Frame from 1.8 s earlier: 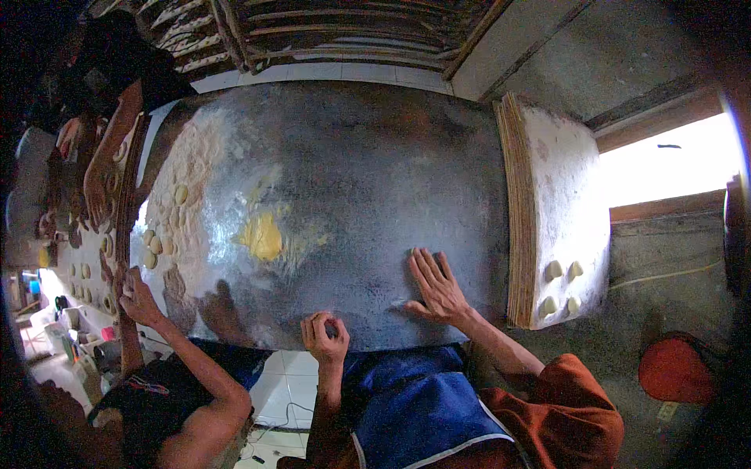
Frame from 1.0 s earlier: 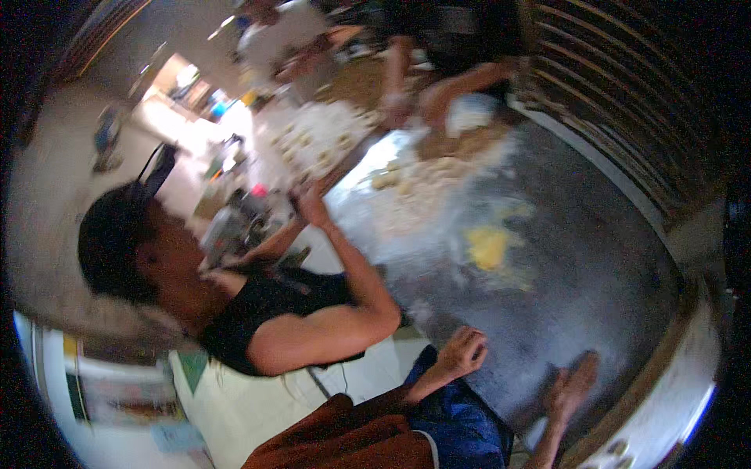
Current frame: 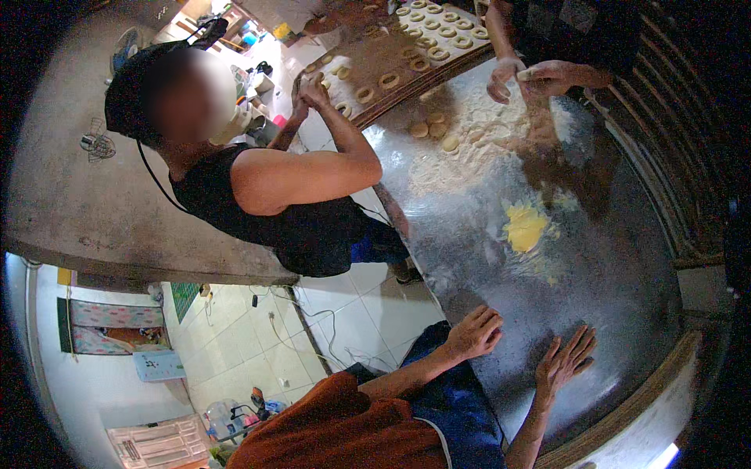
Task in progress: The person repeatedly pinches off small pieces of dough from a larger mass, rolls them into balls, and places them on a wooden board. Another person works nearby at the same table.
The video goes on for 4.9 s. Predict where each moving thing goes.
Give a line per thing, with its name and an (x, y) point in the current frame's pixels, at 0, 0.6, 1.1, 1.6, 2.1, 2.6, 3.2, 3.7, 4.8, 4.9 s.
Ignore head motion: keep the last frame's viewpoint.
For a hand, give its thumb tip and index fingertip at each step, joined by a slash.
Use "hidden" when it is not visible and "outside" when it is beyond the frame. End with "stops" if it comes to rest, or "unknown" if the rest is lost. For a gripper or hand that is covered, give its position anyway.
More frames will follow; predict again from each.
small dough scrap: hidden hidden hidden hidden hidden hidden hidden (478, 314) (548, 424) (523, 426)
left hand: (498, 330)/(499, 321) (496, 326)/(498, 319) (491, 332)/(491, 324) (490, 327)/(491, 320) (483, 321)/(486, 318) (478, 318)/(480, 316) (473, 319)/(477, 315) (474, 312)/(482, 309) (559, 394)/(584, 366) (579, 385)/(596, 360)
right hand: (559, 337)/(586, 325) (585, 289)/(611, 279) (611, 329)/(633, 328) (521, 226)/(554, 200) (582, 277)/(612, 263) (540, 291)/(577, 281) (542, 307)/(579, 297) (533, 286)/(574, 278) (518, 373)/(550, 360) (519, 378)/(548, 364)

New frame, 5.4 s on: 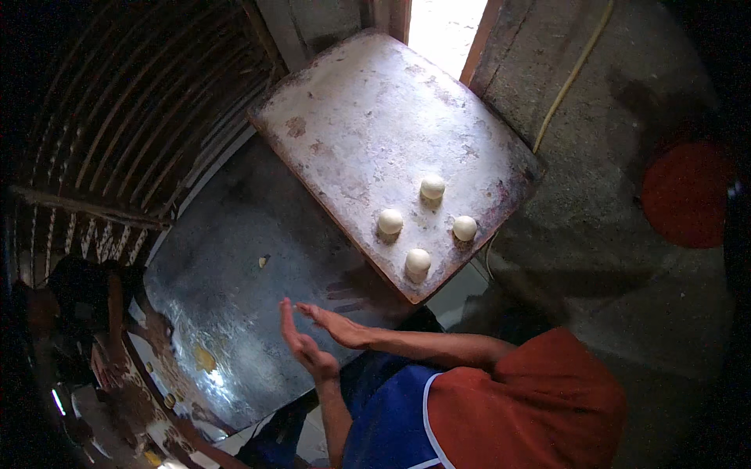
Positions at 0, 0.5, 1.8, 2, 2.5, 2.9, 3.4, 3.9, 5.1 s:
left hand: (302, 329)/(289, 302) (251, 358)/(250, 314) outside outside outside outside outside outside outside/(159, 468)
right hand: (310, 312)/(295, 306) (275, 353)/(257, 317) (357, 421)/(364, 414) (344, 448)/(349, 443) (281, 466)/(284, 460) (249, 426)/(253, 421) (190, 420)/(188, 417) (161, 457)/(163, 455) (119, 435)/(121, 431)

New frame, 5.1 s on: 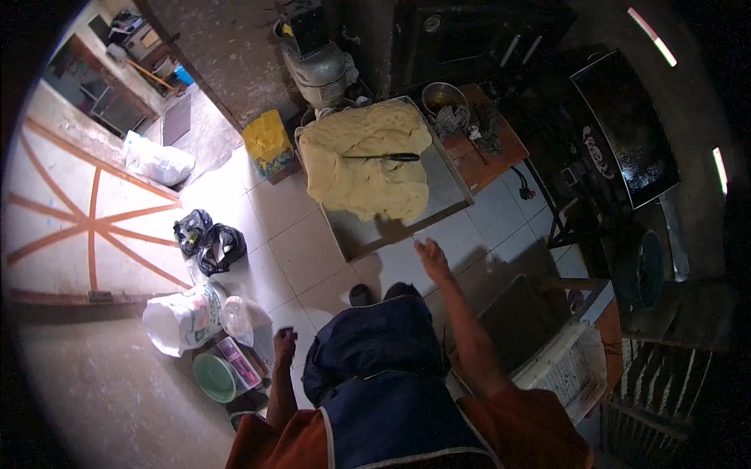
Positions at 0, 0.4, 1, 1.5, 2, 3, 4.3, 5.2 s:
black-handled knife: (385, 156) (385, 156) (385, 156) (374, 168) (422, 158) (363, 189) (341, 232) hidden
large chunk of dough: (385, 195) (376, 205) (396, 204) (391, 218) (374, 215) (258, 239) (379, 299) (208, 383)
left hand: (290, 329)/(292, 328) (356, 247)/(358, 247) (417, 243)/(415, 245) (417, 230)/(415, 230) (368, 262)/(366, 262) (348, 255)/(343, 248) (313, 328)/(306, 315) (386, 458)/(392, 451)
right hand: (418, 242)/(421, 237) (390, 199)/(404, 201) (412, 190)/(409, 198) (391, 180)/(383, 171) (432, 187)/(435, 188) (379, 221)/(381, 230) (383, 265)/(385, 265) (194, 379)/(197, 382)

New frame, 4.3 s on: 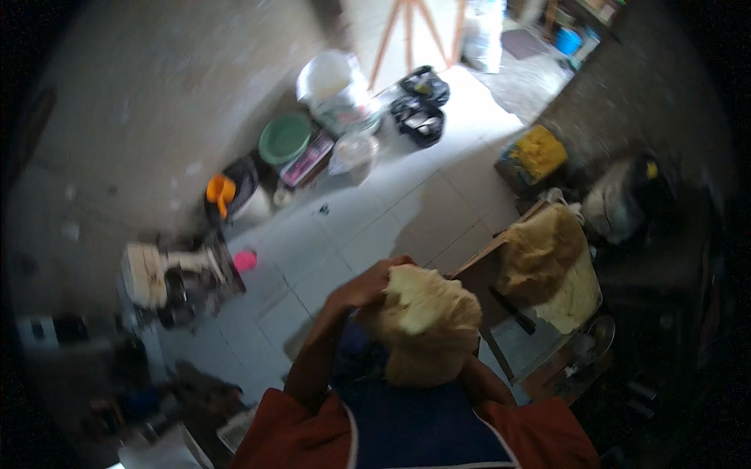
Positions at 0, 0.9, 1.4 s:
large chunk of dough: (425, 324) (291, 138) (289, 147)
left hand: (410, 292)/(418, 276) (243, 332)/(251, 336) (267, 375)/(277, 382)
right hand: (453, 315)/(451, 315) (291, 123)/(288, 127) (324, 198)/(334, 177)

